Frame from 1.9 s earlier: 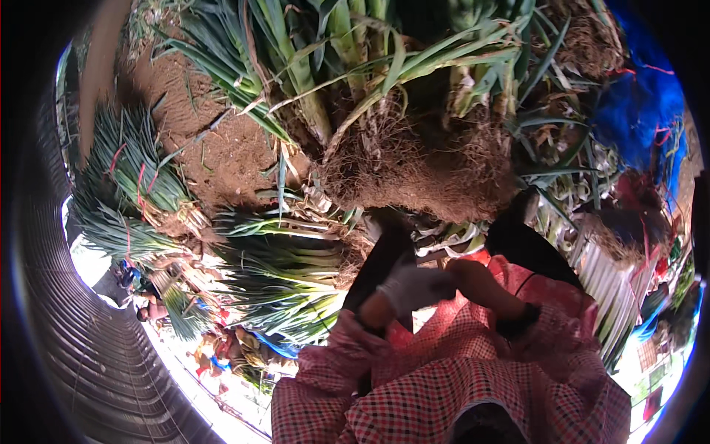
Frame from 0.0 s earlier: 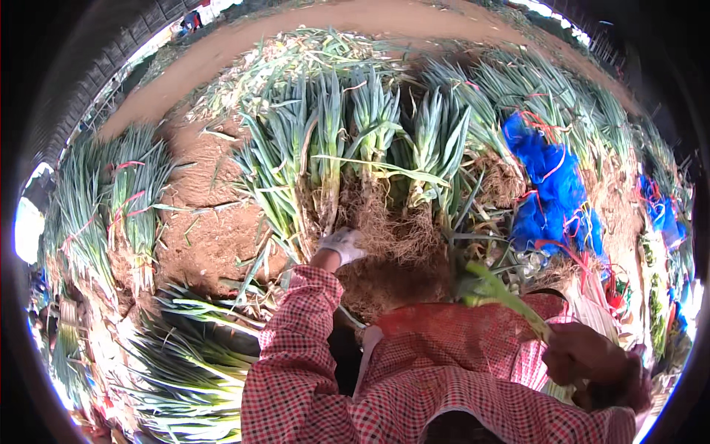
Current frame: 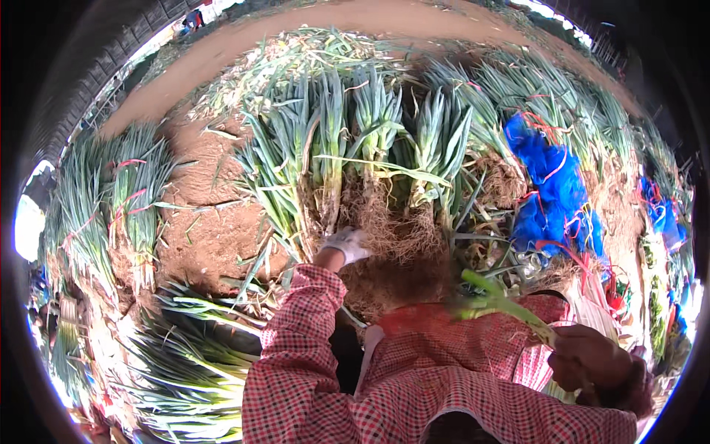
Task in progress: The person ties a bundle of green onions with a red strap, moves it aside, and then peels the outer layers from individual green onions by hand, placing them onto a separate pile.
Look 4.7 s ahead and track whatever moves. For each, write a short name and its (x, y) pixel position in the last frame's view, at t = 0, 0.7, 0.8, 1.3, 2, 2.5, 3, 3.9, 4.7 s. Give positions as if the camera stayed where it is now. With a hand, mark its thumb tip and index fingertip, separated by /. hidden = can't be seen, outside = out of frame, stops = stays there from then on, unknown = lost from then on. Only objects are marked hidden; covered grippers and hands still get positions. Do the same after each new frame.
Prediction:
thick green onion with a bent leaf: hidden hidden hidden hidden hidden (425, 184) (421, 162) (289, 203) (291, 198)
left hand: (373, 252)/(363, 234) (405, 274)/(400, 256) (398, 275)/(393, 259) (358, 336)/(343, 321) (181, 402)/(175, 358) (400, 254)/(403, 247) (367, 223)/(372, 218) (291, 202)/(314, 188) (304, 193)/(322, 179)
right hand: (563, 336)/(567, 356) (364, 11)/(366, 8) (371, 138)/(365, 119) (487, 340)/(489, 326) (617, 288)/(622, 266) (416, 216)/(414, 217) (414, 175)/(416, 172) (337, 237)/(356, 229) (353, 219)/(355, 191)

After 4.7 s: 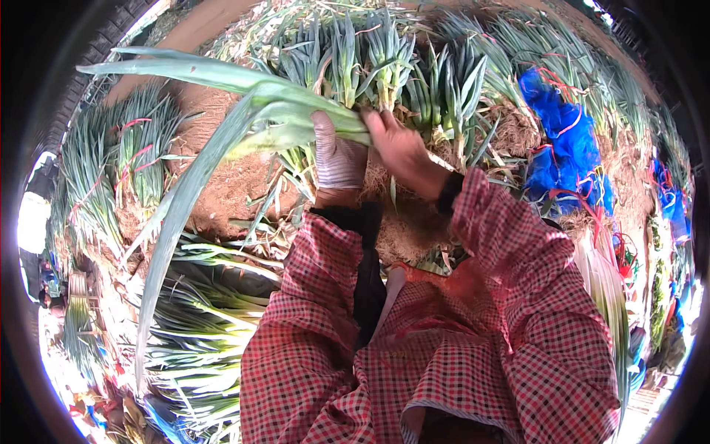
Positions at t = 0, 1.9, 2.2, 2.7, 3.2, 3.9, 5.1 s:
thick green onion with a bent leaf: (305, 120) (233, 183) (270, 142) (255, 143) (245, 167) (237, 173) (210, 241)
left hand: (319, 111)/(337, 101) (203, 173)/(211, 176) (270, 128)/(278, 119) (244, 120)/(254, 122) (220, 147)/(231, 153) (204, 158)/(216, 157) (179, 237)/(179, 229)
right hand: (367, 142)/(370, 115) (512, 177)/(521, 173) (344, 179)/(343, 143) (391, 217)/(391, 216) (471, 280)/(470, 278) (462, 225)/(458, 206) (503, 180)/(502, 173)

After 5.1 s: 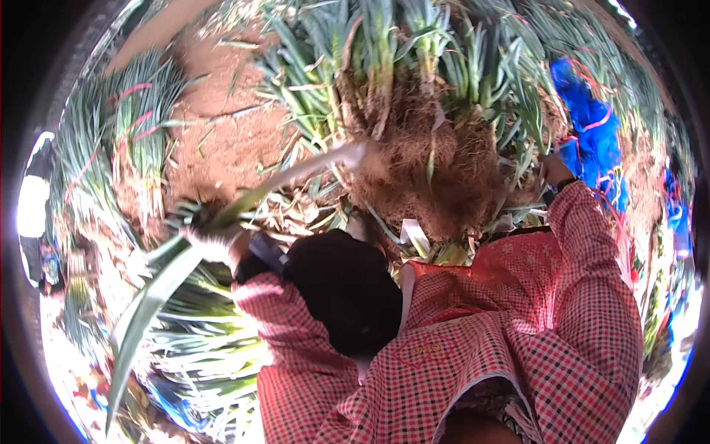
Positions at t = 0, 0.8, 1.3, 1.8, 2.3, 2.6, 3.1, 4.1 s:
thick green onion with a bent leaf: (222, 219) (282, 155) (335, 122) (319, 132) (324, 137) (320, 143) (319, 149) (325, 132)
left hand: (185, 217)/(184, 207) (242, 162)/(263, 122) (314, 123)/(342, 91) (255, 125)/(281, 106) (268, 120)/(289, 113) (265, 123)/(282, 126) (273, 116)/(281, 126) (265, 117)/(279, 109)
right hand: (534, 165)/(534, 158) (456, 180)/(461, 176) (474, 173)/(484, 169) (501, 159)/(508, 159) (486, 171)/(496, 157) (481, 177)/(494, 155) (509, 216)/(512, 208) (483, 175)/(489, 162)

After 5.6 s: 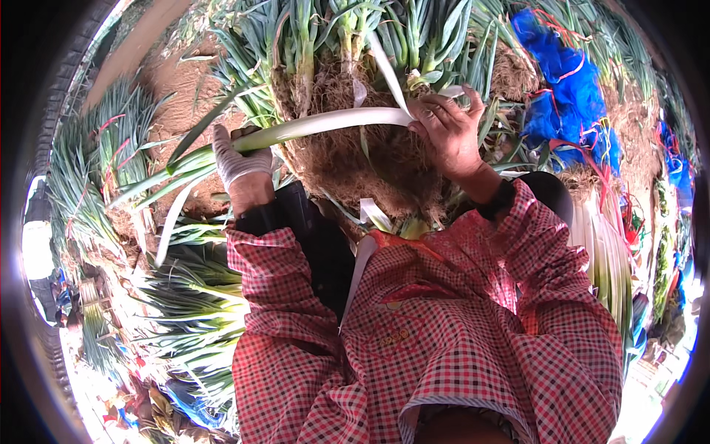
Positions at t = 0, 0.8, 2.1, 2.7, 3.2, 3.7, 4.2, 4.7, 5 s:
thick green onion with a bent leaf: (242, 144) (226, 151) (224, 165) (214, 148) (210, 155) (176, 214) (138, 293) (242, 239) (210, 242)
left hand: (216, 124)/(230, 133) (183, 143)/(199, 139) (165, 174)/(171, 136) (204, 149)/(218, 95) (220, 174)/(242, 146) (172, 233)/(184, 190) (136, 282)/(141, 281) (253, 234)/(250, 238) (212, 239)/(218, 236)
right hand: (413, 124)/(415, 102) (415, 125)/(421, 114) (424, 151)/(420, 145) (379, 215)/(371, 170) (369, 190)/(361, 155) (347, 186)/(329, 145) (257, 198)/(219, 147) (475, 178)/(468, 157) (423, 190)/(415, 172)

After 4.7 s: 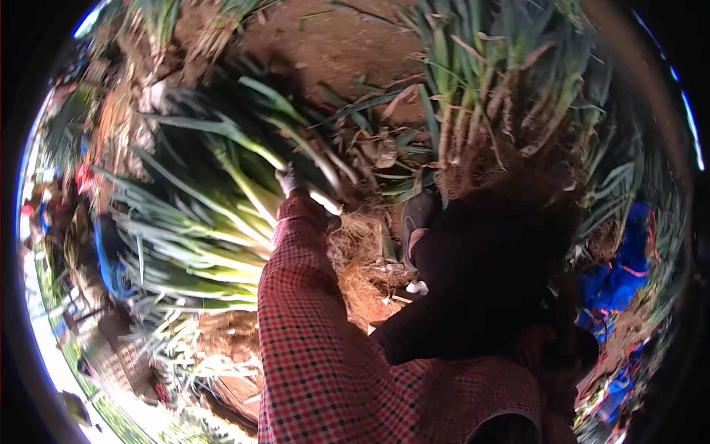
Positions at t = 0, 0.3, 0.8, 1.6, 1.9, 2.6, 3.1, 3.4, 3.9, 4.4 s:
thick green onion with a bent leaf: (272, 159) (250, 141) hidden hidden hidden hidden hidden hidden hidden hidden
long green onion with straight leaves: hidden hidden (568, 120) (588, 155) (585, 168) (573, 154) (578, 143) (463, 60) (573, 138) (570, 133)
left hand: (290, 163)/(280, 163) (256, 139)/(263, 140) (609, 235)/(603, 216) (576, 128)/(561, 120) (597, 126)/(591, 130) (593, 127)/(578, 117) (576, 72)/(570, 87) outside/(460, 22) (589, 100)/(584, 116) (592, 105)/(582, 114)
right hand: (540, 283)/(547, 266) (529, 278)/(535, 261) (552, 134)/(559, 136) (549, 277)/(557, 257) (563, 245)/(578, 225) (570, 195)/(566, 185) (633, 251)/(625, 231) (573, 276)/(571, 267) (533, 210)/(562, 171) (567, 213)/(574, 204)

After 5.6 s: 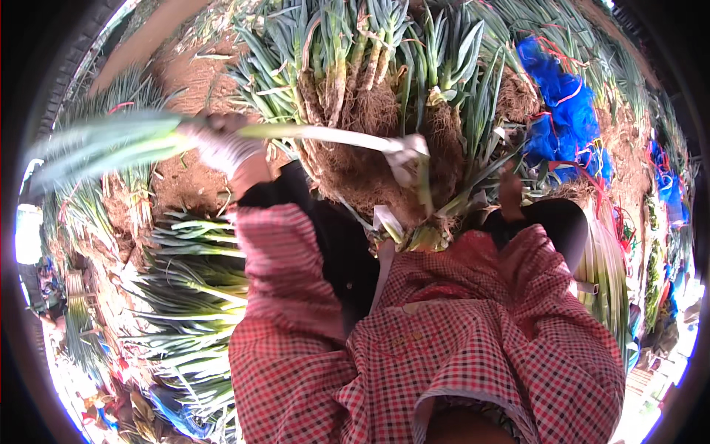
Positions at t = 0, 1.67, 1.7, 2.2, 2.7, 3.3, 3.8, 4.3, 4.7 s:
long green onion with straight leaves: (227, 131) (266, 106) (263, 105) (262, 115) (278, 108) (296, 107) (309, 90) (292, 92) (308, 80)
left hand: (179, 123)/(205, 114) (228, 100)/(273, 87) (223, 104)/(269, 89) (210, 107)/(246, 95) (228, 111)/(272, 94) (263, 92)/(306, 63) (286, 89)/(333, 91) (280, 93)/(314, 95) (276, 77)/(322, 78)
right hand: (491, 170)/(488, 167) (384, 129)/(395, 133) (386, 130)/(397, 135) (451, 131)/(461, 132) (445, 162)/(448, 143) (342, 178)/(344, 171) (362, 190)/(357, 205) (379, 189)/(383, 177) (416, 199)/(417, 192)

